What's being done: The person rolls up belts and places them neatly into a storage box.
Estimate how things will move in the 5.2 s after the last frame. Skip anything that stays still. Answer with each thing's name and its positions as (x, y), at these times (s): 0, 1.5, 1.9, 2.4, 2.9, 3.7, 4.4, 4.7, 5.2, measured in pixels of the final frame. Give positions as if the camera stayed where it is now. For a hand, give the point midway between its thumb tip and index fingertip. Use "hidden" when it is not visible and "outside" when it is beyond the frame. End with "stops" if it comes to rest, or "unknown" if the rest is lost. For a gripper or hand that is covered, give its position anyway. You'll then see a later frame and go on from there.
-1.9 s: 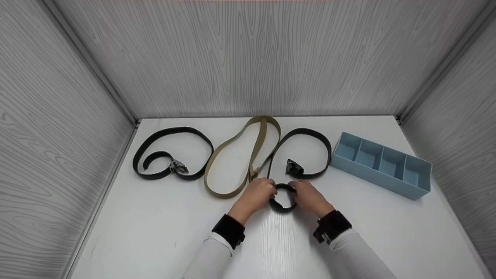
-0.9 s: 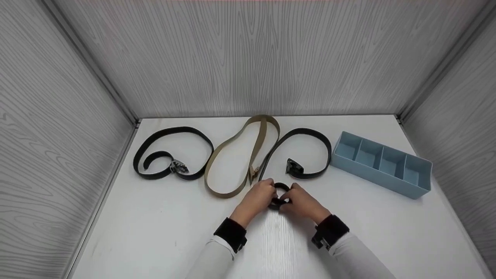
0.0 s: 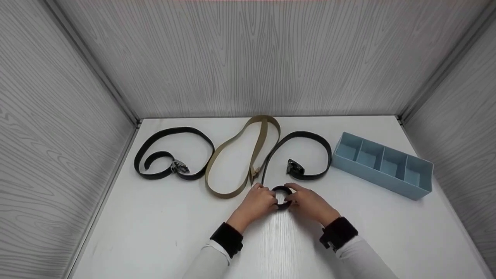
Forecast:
black belt with dark buckle: (267, 163) (267, 165) (269, 168) (272, 171) (277, 173) (275, 161) (274, 161) (274, 163) (274, 167)
left hand: (273, 202) (262, 193) (265, 192) (264, 196) (265, 192) (255, 193) (259, 190) stops
right hand: (285, 201) (281, 189) (283, 200) (284, 197) (279, 191) (324, 191) (290, 188) (276, 194) (274, 188)

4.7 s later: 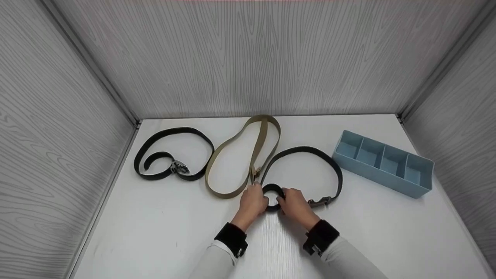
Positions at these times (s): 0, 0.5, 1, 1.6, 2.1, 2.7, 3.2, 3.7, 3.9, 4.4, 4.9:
black belt with dark buckle: (274, 162) (274, 166) (274, 167) (276, 168) (276, 169) (275, 170) (275, 170) (277, 170) stops

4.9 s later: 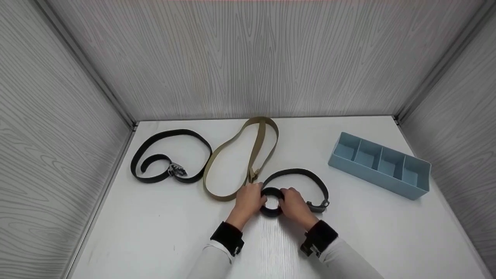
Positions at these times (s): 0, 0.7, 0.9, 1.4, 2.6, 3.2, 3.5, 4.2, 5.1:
black belt with dark buckle: (277, 174) (282, 177) (286, 175) (286, 173) (280, 192) (282, 194) stops
right hand: (277, 196) (299, 203) (316, 201) (336, 192) (275, 190) (278, 192) (282, 191) (280, 188) (284, 194)

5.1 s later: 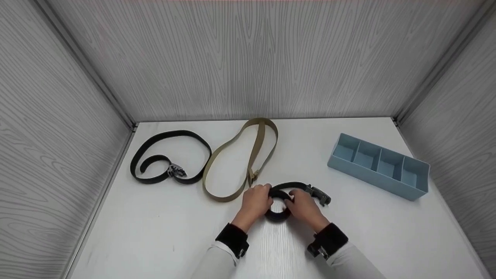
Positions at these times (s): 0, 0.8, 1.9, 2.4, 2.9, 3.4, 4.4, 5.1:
left hand: (266, 191) (264, 192) (264, 190) (264, 191) (265, 192) (272, 179) (279, 176) (279, 179)
right hand: (283, 195) (282, 199) (281, 196) (282, 199) (282, 194) (287, 183) (283, 184) (282, 183)

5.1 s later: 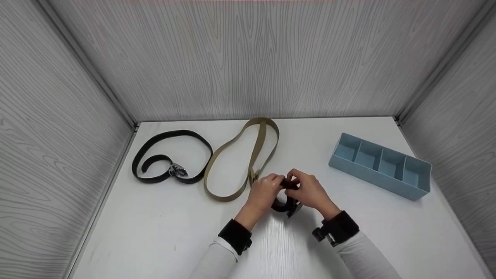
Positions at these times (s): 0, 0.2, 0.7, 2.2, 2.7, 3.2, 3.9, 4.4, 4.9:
black belt with dark buckle: (290, 198) (291, 199) (309, 177) (388, 154) (387, 155) (392, 162) stops
tan canvas belt: (256, 153) (256, 153) (256, 153) (256, 153) (256, 153) (256, 153) (259, 157) (276, 160) (290, 167)
left hand: (280, 178) (279, 179) (270, 199) (264, 205) (263, 205) (253, 198) (250, 192) (255, 196) (249, 202)
right hand: (283, 183) (285, 183) (311, 167) (391, 149) (384, 151) (361, 148) (277, 179) (285, 185) (311, 181)

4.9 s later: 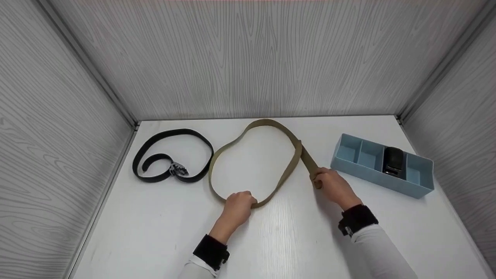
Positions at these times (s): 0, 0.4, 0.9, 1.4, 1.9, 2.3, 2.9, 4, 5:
tan canvas belt: (291, 167) (263, 210) (265, 214) (264, 222) (282, 188) (281, 191) (278, 186) stops
left hand: (249, 201) (248, 205) (251, 203) (268, 187) (273, 191) (270, 196) stops
right hand: (312, 180) (307, 177) (305, 184) (288, 188) (284, 189) (286, 192) (288, 194) (287, 191) (282, 199)

